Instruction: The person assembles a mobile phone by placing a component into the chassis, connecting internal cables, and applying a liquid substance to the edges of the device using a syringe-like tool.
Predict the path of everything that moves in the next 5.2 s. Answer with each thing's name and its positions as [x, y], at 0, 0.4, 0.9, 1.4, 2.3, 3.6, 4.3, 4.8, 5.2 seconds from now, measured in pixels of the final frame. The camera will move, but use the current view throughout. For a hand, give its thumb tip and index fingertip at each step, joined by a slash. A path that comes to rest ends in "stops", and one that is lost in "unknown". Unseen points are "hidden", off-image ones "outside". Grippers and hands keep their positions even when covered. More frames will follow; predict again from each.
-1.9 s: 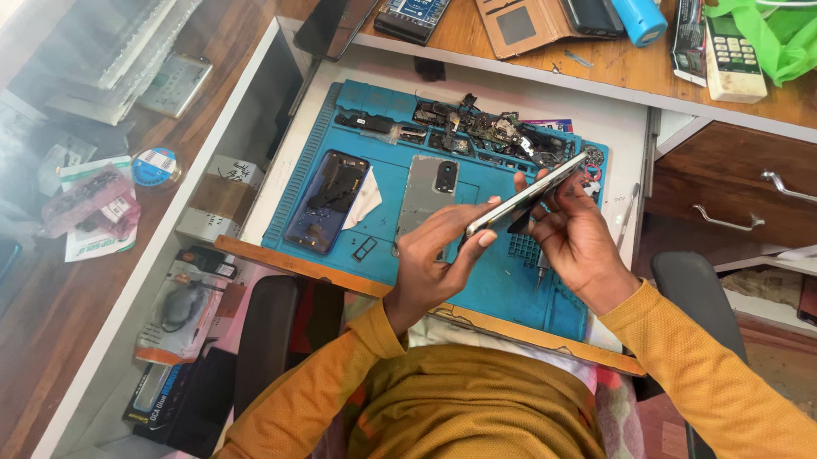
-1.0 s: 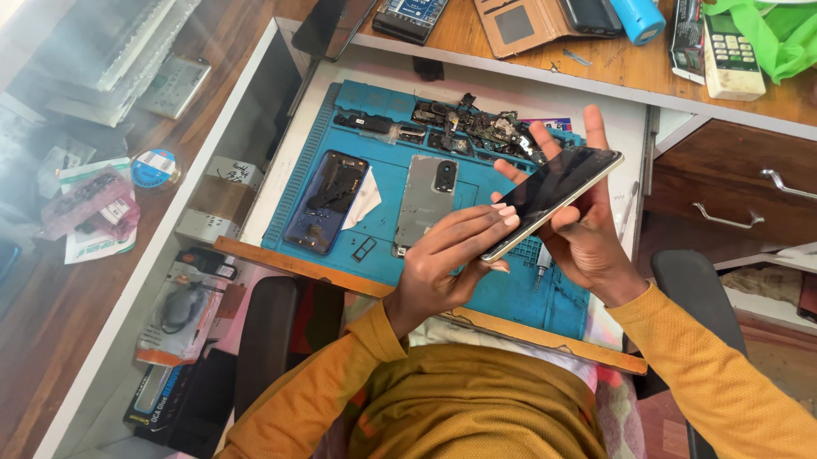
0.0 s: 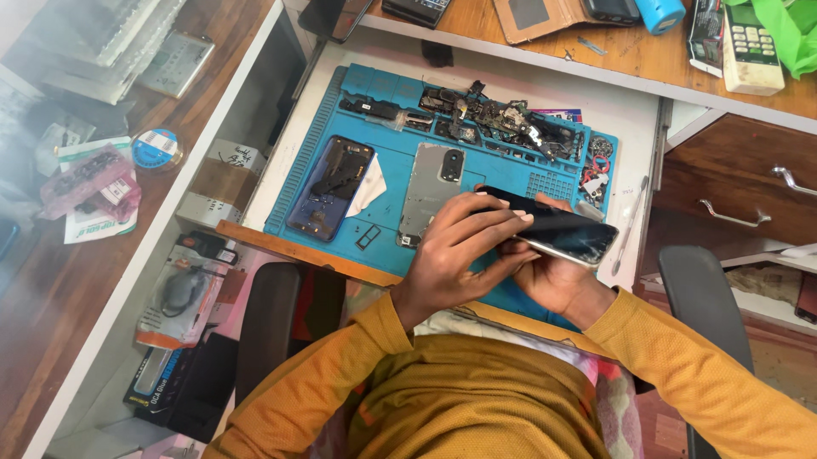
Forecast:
smartphone with exposed battery: [549, 227] [545, 227] [539, 224] [527, 213] [498, 226] [499, 224] [497, 213] [496, 216] [504, 205]
left hand: [528, 258]/[528, 221] [516, 239]/[524, 216] [490, 235]/[505, 219] [500, 218]/[502, 198] [467, 198]/[471, 182] [480, 232]/[470, 171] [465, 204]/[460, 178] [461, 193]/[460, 166] [483, 221]/[473, 170]
right hand: [546, 193]/[512, 208] [529, 199]/[477, 194] [518, 210]/[496, 219] [558, 183]/[548, 229] [526, 204]/[508, 209] [526, 220]/[511, 184] [531, 206]/[509, 179] [520, 210]/[506, 181] [528, 202]/[517, 172]

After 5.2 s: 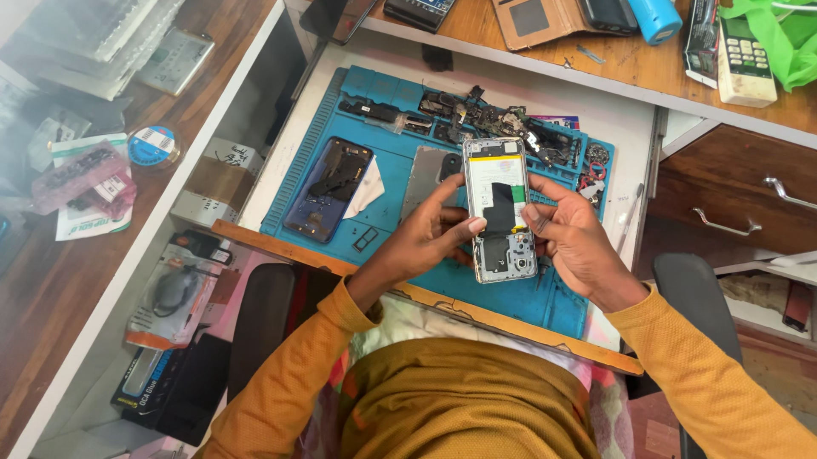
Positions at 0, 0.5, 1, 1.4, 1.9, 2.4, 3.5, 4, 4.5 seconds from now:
smartphone with exposed battery: [499, 210] [491, 197] [512, 185] [521, 218] [502, 241] [491, 245] stops
silver precision screwdriver: [551, 259] [551, 259] [551, 259] [551, 259] [551, 259] [551, 259] [499, 184] [496, 180] [462, 198]
left hand: [479, 226]/[469, 175] [466, 207]/[453, 167] [454, 202]/[470, 190] [467, 258]/[466, 220] [441, 203]/[436, 193] [407, 176]/[405, 169] [466, 287]/[475, 263] stops
right hand: [523, 208]/[512, 178] [504, 255]/[500, 178] [566, 172]/[560, 140] [542, 186]/[541, 162] [503, 212]/[523, 179] [530, 208]/[535, 191] [506, 196]/[520, 137] [502, 186]/[521, 137] [492, 201]/[467, 173]

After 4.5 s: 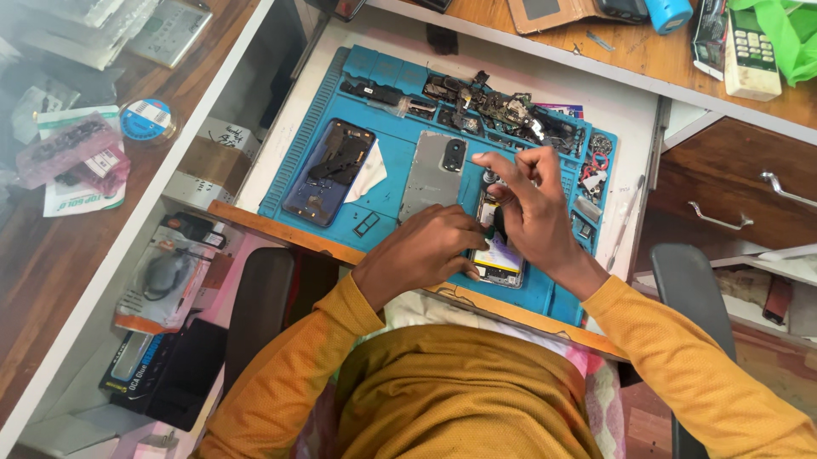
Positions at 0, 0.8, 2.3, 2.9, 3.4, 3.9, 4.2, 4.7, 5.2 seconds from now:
silver precision screwdriver: [490, 180] [499, 182] [503, 157] [433, 153] [527, 137] [527, 171] stops
left hand: [471, 274]/[482, 250] [475, 276]/[483, 250] [483, 274]/[493, 262] [488, 275]/[491, 260] [484, 274]/[491, 260] [489, 272]/[494, 243] stops
right hand: [504, 186]/[482, 156] [498, 185]/[482, 151] [492, 169]/[513, 115] [433, 164]/[445, 107] [534, 136]/[559, 102] [532, 166]/[549, 129] stops

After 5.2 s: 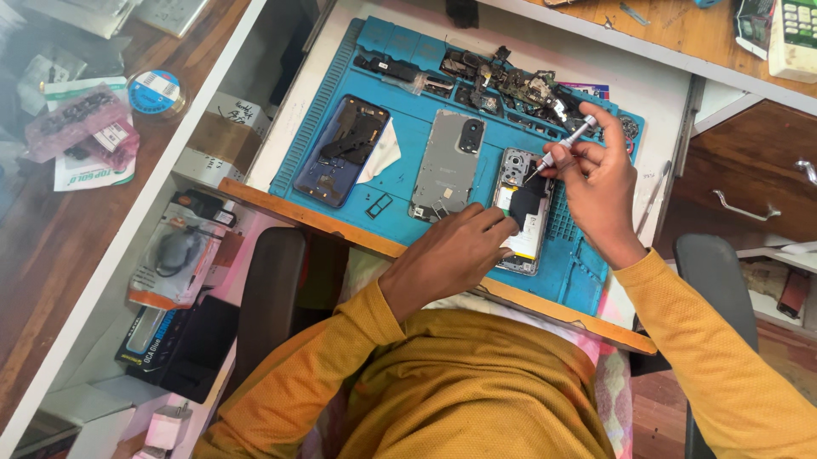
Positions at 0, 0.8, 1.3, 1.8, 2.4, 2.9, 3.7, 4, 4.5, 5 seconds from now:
silver precision screwdriver: [557, 152] [546, 155] [543, 163] [543, 161] [542, 160] [539, 125] stops
right hand: [554, 148]/[582, 107] [547, 164]/[548, 127] [536, 181]/[538, 142] [558, 171]/[543, 135] [549, 165]/[542, 129] [542, 122]/[554, 79] [543, 123]/[557, 76] stops

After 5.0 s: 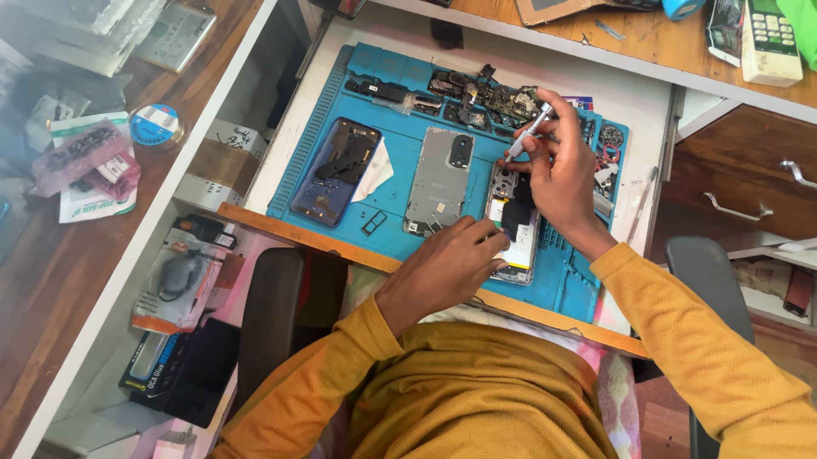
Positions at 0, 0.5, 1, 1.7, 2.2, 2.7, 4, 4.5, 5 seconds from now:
silver precision screwdriver: [523, 138] [507, 154] [514, 149] [506, 150] [519, 147] [467, 166] [507, 147] [513, 138] [517, 136]
right hand: [526, 136]/[539, 91] [525, 162]/[500, 131] [509, 165]/[511, 118] [500, 166]/[500, 126] [534, 159]/[518, 112] [490, 176]/[461, 155] [498, 158]/[501, 126] [533, 138]/[515, 104] [532, 138]/[521, 101]

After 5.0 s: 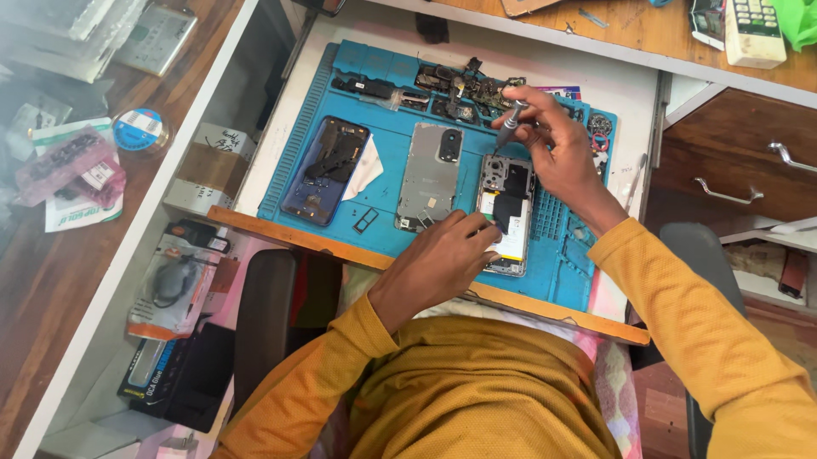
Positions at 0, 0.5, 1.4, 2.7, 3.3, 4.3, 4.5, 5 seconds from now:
right hand: [522, 131]/[509, 94] [500, 152]/[510, 105] [513, 139]/[508, 102] [514, 135]/[501, 94] [529, 137]/[505, 97] [519, 133]/[505, 95] [507, 138]/[502, 95] [515, 130]/[500, 91]

